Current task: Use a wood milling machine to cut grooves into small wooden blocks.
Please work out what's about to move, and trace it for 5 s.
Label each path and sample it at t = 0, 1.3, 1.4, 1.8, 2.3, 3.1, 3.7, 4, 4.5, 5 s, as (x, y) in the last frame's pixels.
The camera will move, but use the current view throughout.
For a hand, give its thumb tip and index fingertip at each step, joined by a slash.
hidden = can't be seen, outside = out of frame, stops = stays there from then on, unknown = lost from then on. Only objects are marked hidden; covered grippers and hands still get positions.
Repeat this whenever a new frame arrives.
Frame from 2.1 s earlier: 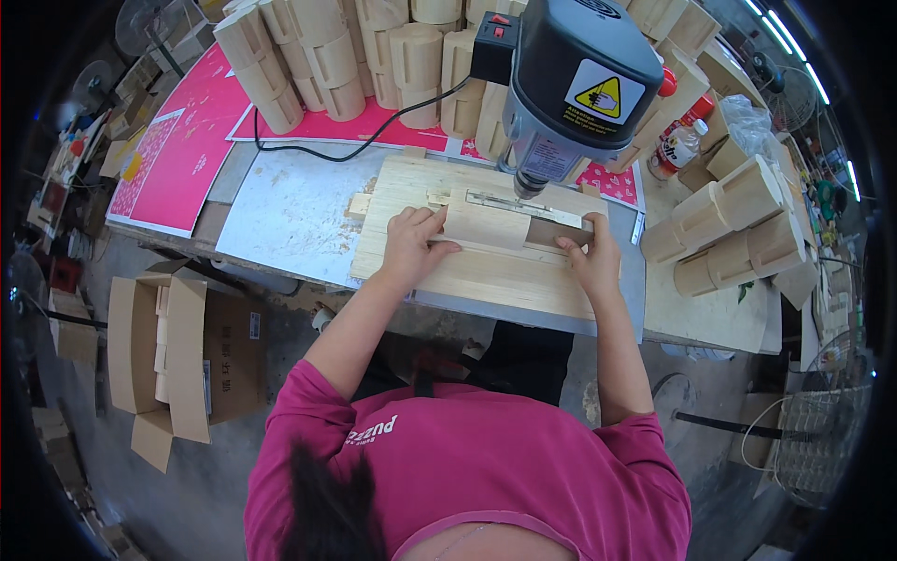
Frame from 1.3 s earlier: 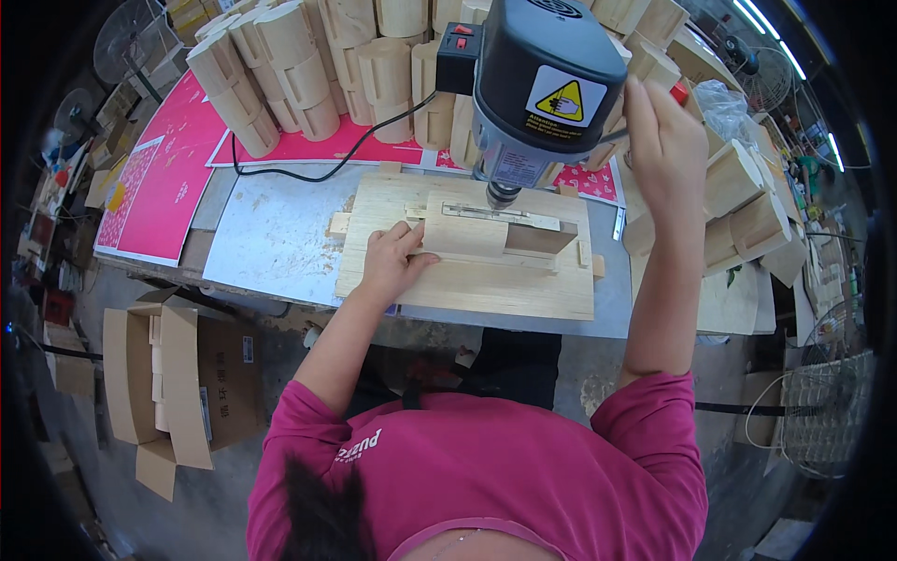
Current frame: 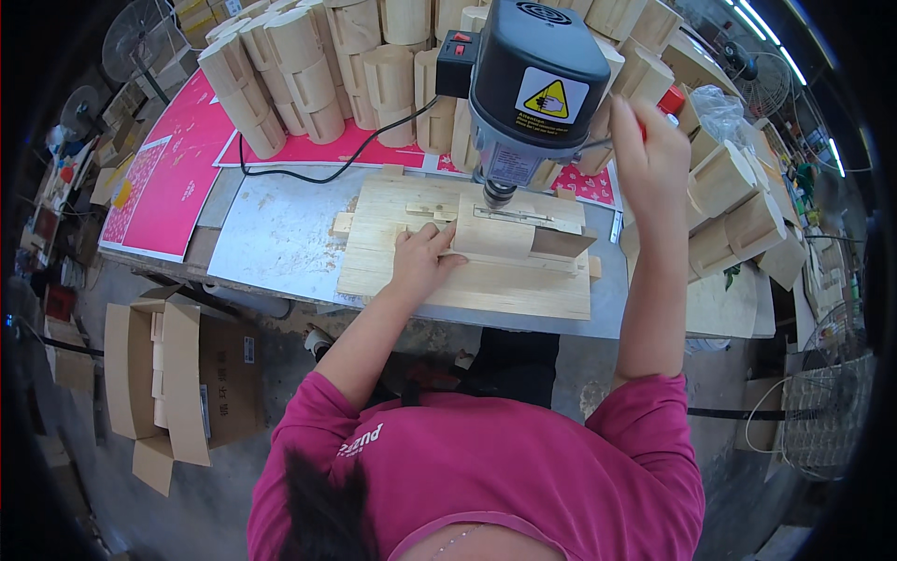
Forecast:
grooved cylindrical wooden block: (495, 229) (494, 229) (489, 237) (354, 258) (429, 287) (467, 223) (466, 226) (465, 228) (465, 229) (494, 230)
wooden jig with metal guide strip: (544, 240) (545, 241) (538, 251) (509, 307) (501, 303) (518, 235) (517, 238) (516, 238) (516, 239) (543, 240)
drill press feed lever with red knob: (625, 133) (619, 84) (619, 84) (619, 84) (619, 84) (619, 84) (621, 80) (592, 189) (581, 213) (628, 113)
left hand: (463, 260)/(456, 224) (471, 259)/(461, 229) (463, 264)/(454, 236) (327, 238)/(328, 247) (404, 259)/(404, 272) (441, 262)/(431, 218) (437, 258)/(433, 232) (436, 263)/(434, 228) (437, 263)/(434, 229) (462, 264)/(459, 226)
right hand: (619, 107)/(618, 122) (562, 238)/(568, 209) (558, 255)/(565, 233) (575, 296)/(576, 282) (560, 304)/(561, 289) (538, 236)/(546, 216) (613, 61)/(605, 65) (602, 192)/(596, 190) (576, 211)/(575, 211) (615, 80)/(620, 101)

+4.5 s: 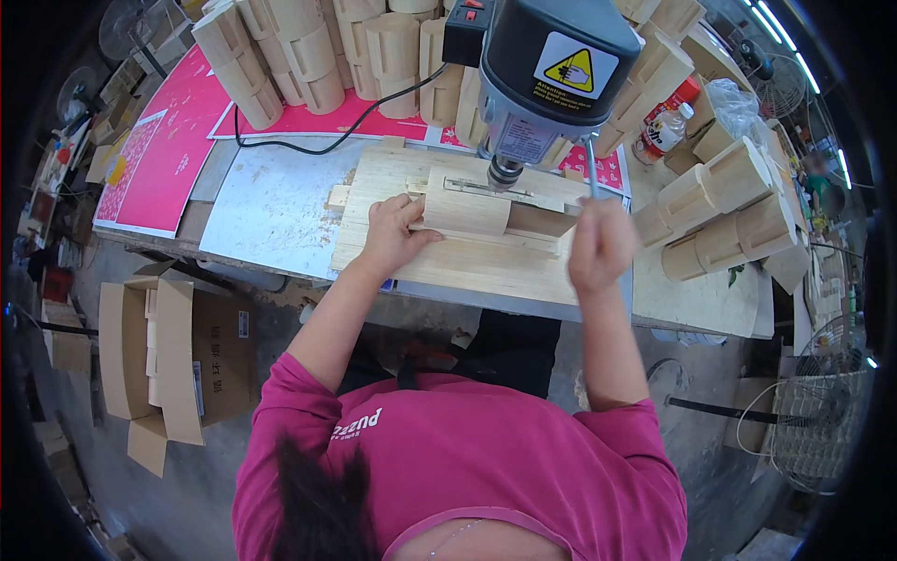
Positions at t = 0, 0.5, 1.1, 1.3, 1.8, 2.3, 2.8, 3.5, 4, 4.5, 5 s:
grooved cylindrical wooden block: (467, 206) (497, 208) (496, 207) (496, 208) (500, 206) (341, 267) (331, 285) (485, 237) (470, 201) stops
wooden jig with metal guide strip: (520, 219) (548, 221) (542, 220) (547, 222) (551, 221) (490, 315) (469, 301) (536, 252) (521, 215) stops
drill press feed lever with red knob: (594, 196) (651, 95) (579, 197) (619, 180) (645, 62) (645, 62) (645, 62) (645, 62) (645, 62) (645, 52) (599, 185)
left hand: (436, 240)/(434, 204) (463, 242)/(460, 203) (462, 241)/(458, 203) (463, 242)/(457, 203) (473, 236)/(469, 207) (319, 261)/(313, 259) (288, 259)/(304, 270) (456, 268)/(440, 222) (441, 239)/(429, 195) stops
right hand: (588, 194)/(586, 193) (637, 59)/(640, 82) (559, 209)/(561, 202) (606, 167)/(609, 164) (604, 146)/(603, 126) (551, 289)/(547, 283) (544, 301)/(545, 280) (558, 256)/(563, 232) (541, 219)/(550, 193) (654, 41)/(645, 27) (591, 201)/(585, 193)

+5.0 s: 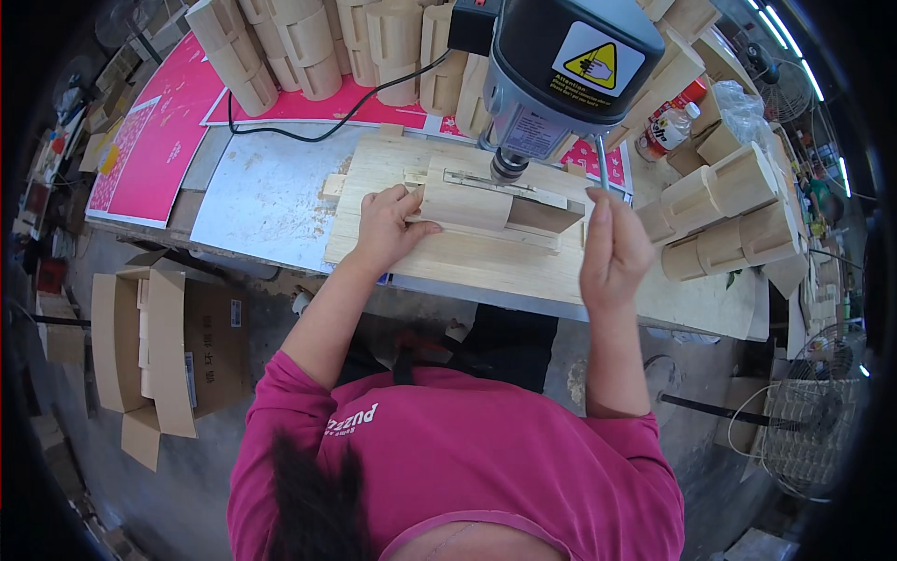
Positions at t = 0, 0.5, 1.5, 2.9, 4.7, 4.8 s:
grooved cylindrical wooden block: (467, 198) (465, 199) (499, 203) (330, 238) (220, 187) (220, 187)
wooden jig with metal guide strip: (521, 212) (520, 213) (544, 216) (498, 334) (485, 324) (484, 322)
drill press feed lever with red knob: (605, 185) (630, 170) (586, 190) (657, 59) stops
left hand: (433, 231)/(427, 193) (437, 234)/(430, 194) (466, 236)/(460, 194) (280, 224)/(305, 214) outside outside
right hand: (596, 200)/(590, 192) (627, 161)/(626, 161) (567, 211)/(565, 198) (549, 297)/(545, 291) (518, 297)/(516, 292) (518, 296)/(515, 291)

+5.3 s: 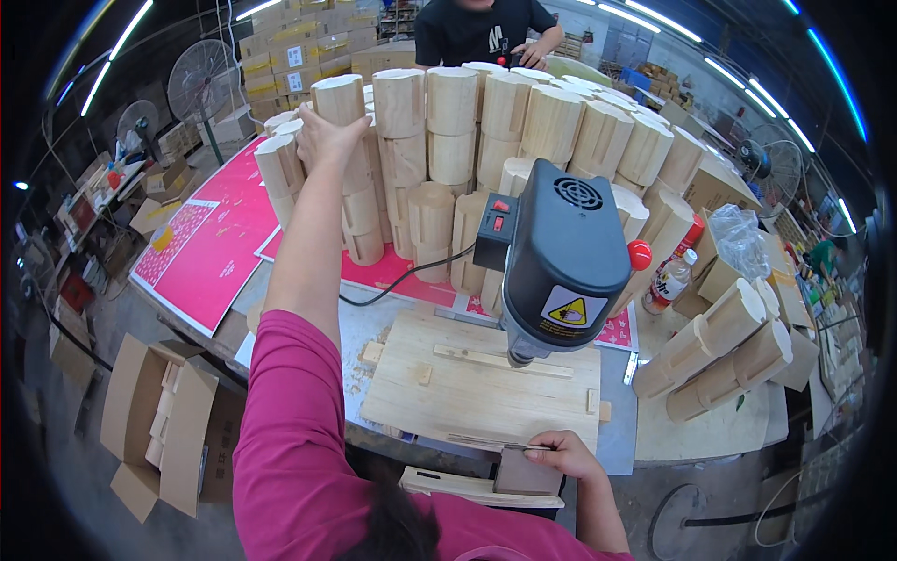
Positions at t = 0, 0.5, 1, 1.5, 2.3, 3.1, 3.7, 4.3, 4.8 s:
grooved cylindrical wooden block: (339, 105) (313, 143) (415, 424) (438, 423) (500, 382) (484, 376) (485, 375) (483, 374) (512, 376)
wooden jig with metal guide strip: (498, 474) (494, 472) (512, 439) (511, 430) (548, 392) (529, 385) (531, 385) (530, 385) (557, 385)
drill press feed lever with red knob: (636, 257) (636, 257) (636, 257) (636, 257) (636, 257) (636, 257) (637, 301) (578, 374) (640, 240)
left hand: (364, 118)/(301, 106) (324, 156)/(294, 139) (398, 422)/(413, 378) (437, 409)/(444, 392) (474, 416)/(460, 363) (449, 399)/(451, 369) (453, 400)/(454, 369) (451, 401)/(449, 374) (478, 402)/(476, 370)
right hand: (527, 455)/(526, 451) (529, 454)/(525, 449) (561, 445)/(562, 425) (554, 432)/(554, 413) (567, 395)/(582, 387) (559, 390)/(577, 378) (634, 268)/(634, 281) (567, 387)/(565, 381) (631, 217)/(634, 231)

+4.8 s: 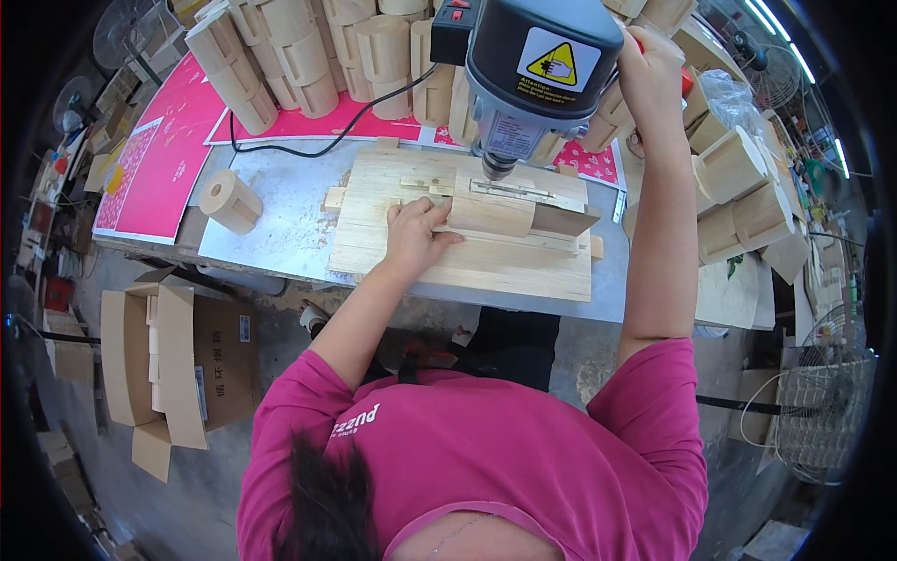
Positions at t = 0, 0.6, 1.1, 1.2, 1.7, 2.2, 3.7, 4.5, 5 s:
grooved cylindrical wooden block: (492, 206) (495, 208) (494, 208) (494, 210) (443, 255) (356, 290) (475, 249) (462, 203) (464, 205)
wooden jig with metal guide strip: (544, 219) (542, 219) (544, 221) (545, 222) (500, 279) (474, 312) (526, 268) (515, 216) (518, 217)
drill press feed lever with red knob: (631, 49) (572, 191) (637, 52) (635, 52) (630, 55) (630, 55) (630, 55) (630, 55) (637, 57)
left hand: (457, 241)/(452, 205) (458, 242)/(455, 208) (459, 240)/(455, 206) (460, 238)/(455, 207) (406, 274)/(393, 253) (318, 265)/(319, 292) (450, 276)/(437, 235) (433, 240)/(427, 210) (434, 242)/(430, 204)
right hand: (618, 26)/(623, 46) (560, 211)/(556, 205) (619, 34)/(622, 41) (620, 32)/(616, 37) (547, 266)/(550, 251) (539, 303)/(544, 284) (549, 271)/(563, 257) (535, 216)/(551, 189) (625, 39)/(614, 34)

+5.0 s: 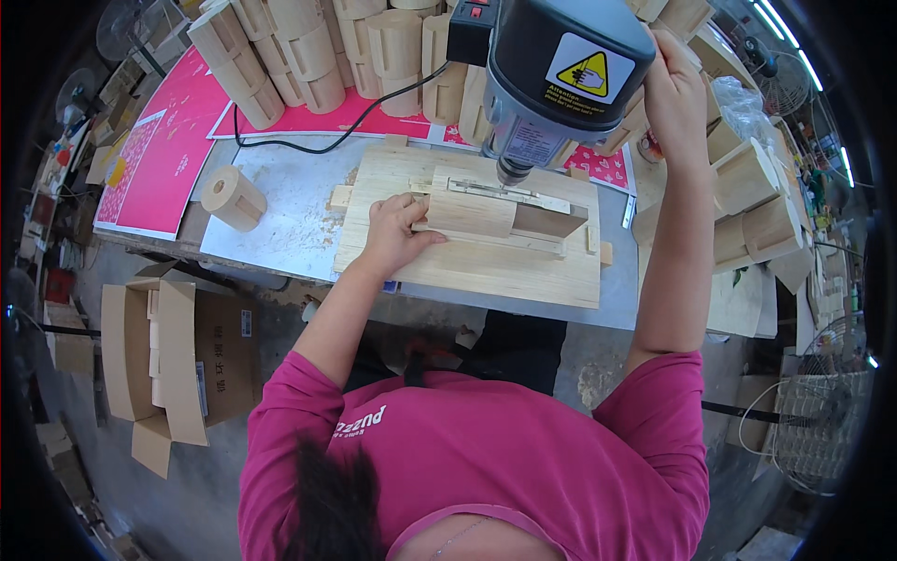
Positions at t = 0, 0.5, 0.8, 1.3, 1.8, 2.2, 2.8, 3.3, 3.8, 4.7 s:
grooved cylindrical wooden block: (471, 205) (468, 205) (469, 204) (503, 209) (502, 209) (502, 208) (500, 229) (335, 314) (362, 323) (361, 346)
wooden jig with metal guide strip: (526, 219) (522, 218) (523, 218) (554, 223) (552, 221) (553, 223) (552, 237) (477, 332) (470, 331) (426, 350)
drill press feed lever with red knob: (656, 63) (594, 198) (591, 201) (655, 75) (594, 198) (618, 180) (652, 61) stops
left hand: (440, 242)/(437, 204) (438, 241)/(437, 204) (438, 241)/(435, 204) (470, 244)/(462, 210) (469, 243)/(461, 217) (466, 244)/(461, 204) (463, 263)/(460, 239) (301, 297)/(308, 300) (317, 300)/(329, 315) (317, 345)/(338, 316)
right hand: (644, 43)/(632, 37) (580, 215)/(576, 206) (576, 213)/(574, 207) (647, 40)/(644, 53) (579, 215)/(575, 206) (612, 176)/(607, 175) (569, 240)/(576, 220) (531, 311)/(530, 311) (539, 330)/(540, 306) (459, 347)/(454, 318)

